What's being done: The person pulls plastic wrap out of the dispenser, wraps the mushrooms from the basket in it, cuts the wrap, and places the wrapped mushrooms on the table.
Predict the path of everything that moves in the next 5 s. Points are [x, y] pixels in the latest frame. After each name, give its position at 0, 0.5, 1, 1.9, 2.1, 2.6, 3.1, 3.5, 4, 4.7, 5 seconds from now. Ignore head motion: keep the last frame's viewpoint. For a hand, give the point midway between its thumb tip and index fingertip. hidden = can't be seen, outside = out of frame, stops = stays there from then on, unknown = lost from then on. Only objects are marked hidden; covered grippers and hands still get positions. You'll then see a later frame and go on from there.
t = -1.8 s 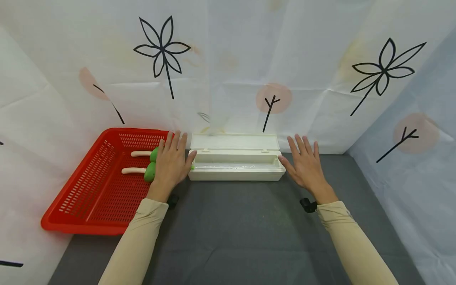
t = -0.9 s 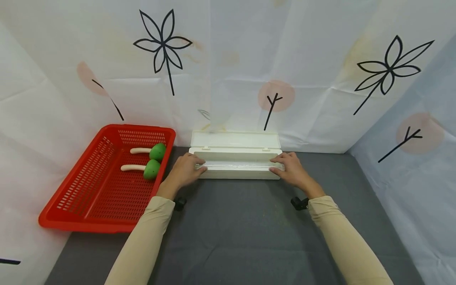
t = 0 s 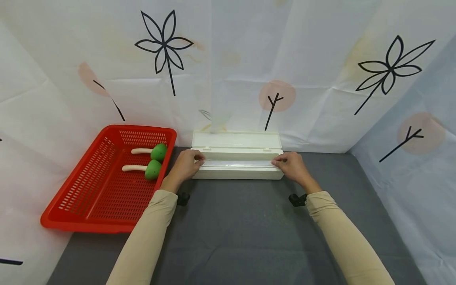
clear plastic wrap sheet: [237, 162] [238, 157] [238, 149] [240, 141] [240, 141] [240, 141] [241, 141] [243, 142] [243, 147] [243, 157] [242, 165]
left hand: [202, 161] [201, 150] [200, 137] [195, 122] [194, 120] [193, 119] [192, 118] [191, 118] [189, 125] [188, 137] [188, 147]
right hand: [272, 163] [274, 155] [277, 144] [285, 128] [286, 126] [290, 125] [294, 124] [299, 125] [305, 135] [305, 146] [305, 154]

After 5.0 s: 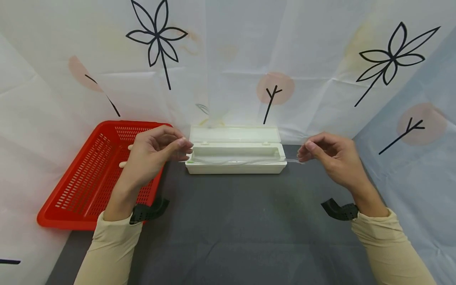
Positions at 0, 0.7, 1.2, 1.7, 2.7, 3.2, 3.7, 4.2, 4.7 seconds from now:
clear plastic wrap sheet: [239, 162] [241, 180] [238, 191] [237, 199] [239, 210] [237, 203] stops
left hand: [184, 144] [193, 178] [195, 200] [197, 233] [211, 216] [209, 209] [207, 204] [180, 176] [146, 153]
right hand: [304, 149] [289, 178] [280, 201] [280, 232] [267, 217] [267, 208] [267, 207] unknown

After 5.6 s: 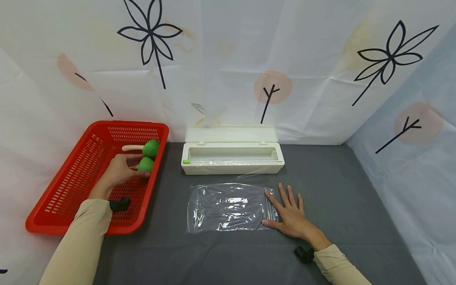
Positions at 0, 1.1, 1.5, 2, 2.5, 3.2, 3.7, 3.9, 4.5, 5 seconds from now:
green-capped toy mushroom: [139, 166] [134, 156] [143, 154] [190, 176] [226, 196] [239, 203] stops
left hand: [145, 165] [138, 155] [148, 153] [196, 176] [233, 196] [251, 201] [251, 200] [251, 198] [245, 197] [206, 219]

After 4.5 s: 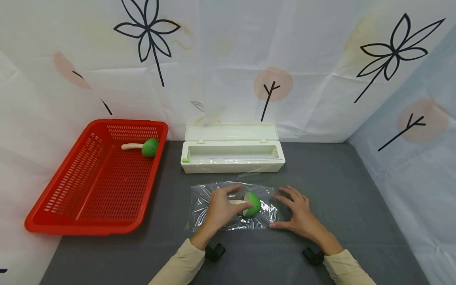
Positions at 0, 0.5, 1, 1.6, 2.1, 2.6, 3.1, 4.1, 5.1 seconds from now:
clear plastic wrap sheet: [237, 196] [235, 206] [233, 203] [231, 190] [232, 179] [232, 179] [232, 180] [232, 180] [234, 165]
green-capped toy mushroom: [241, 203] [238, 204] [238, 204] [236, 189] [234, 182] [234, 182] [235, 183] [236, 183] [238, 167]
left hand: [246, 196] [206, 218] [194, 224] [192, 188] [194, 170] [195, 171] [200, 175] [201, 184] [200, 161]
right hand: [270, 212] [273, 226] [274, 225] [276, 194] [270, 170] [268, 171] [265, 175] [267, 181] [272, 161]

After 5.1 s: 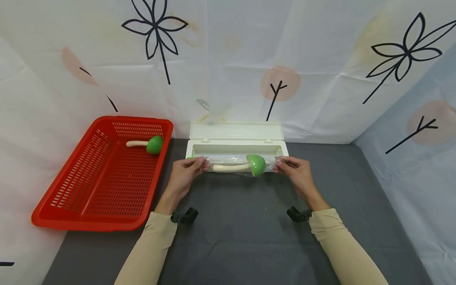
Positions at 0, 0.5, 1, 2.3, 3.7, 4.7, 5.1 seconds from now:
clear plastic wrap sheet: [240, 165] [240, 152] [242, 140] [245, 129] [244, 181] [240, 186] [239, 182]
green-capped toy mushroom: [242, 167] [241, 152] [243, 141] [247, 130] [247, 187] [243, 190] [240, 182]
left hand: [204, 159] [203, 143] [203, 132] [200, 119] [206, 184] [211, 189] [215, 184]
right hand: [277, 161] [278, 149] [282, 138] [290, 127] [282, 185] [267, 188] [263, 180]

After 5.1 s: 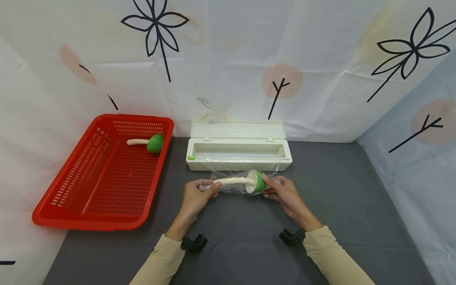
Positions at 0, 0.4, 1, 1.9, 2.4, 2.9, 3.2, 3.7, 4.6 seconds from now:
small green slide cutter: [192, 158] [192, 158] [192, 158] [192, 158] [193, 157] [198, 158] [203, 157] [208, 157] [215, 158]
left hand: [217, 184] [217, 187] [207, 180] [200, 156] [198, 155] [200, 157] [203, 158] stops
right hand: [265, 179] [261, 179] [276, 168] [274, 162] stops

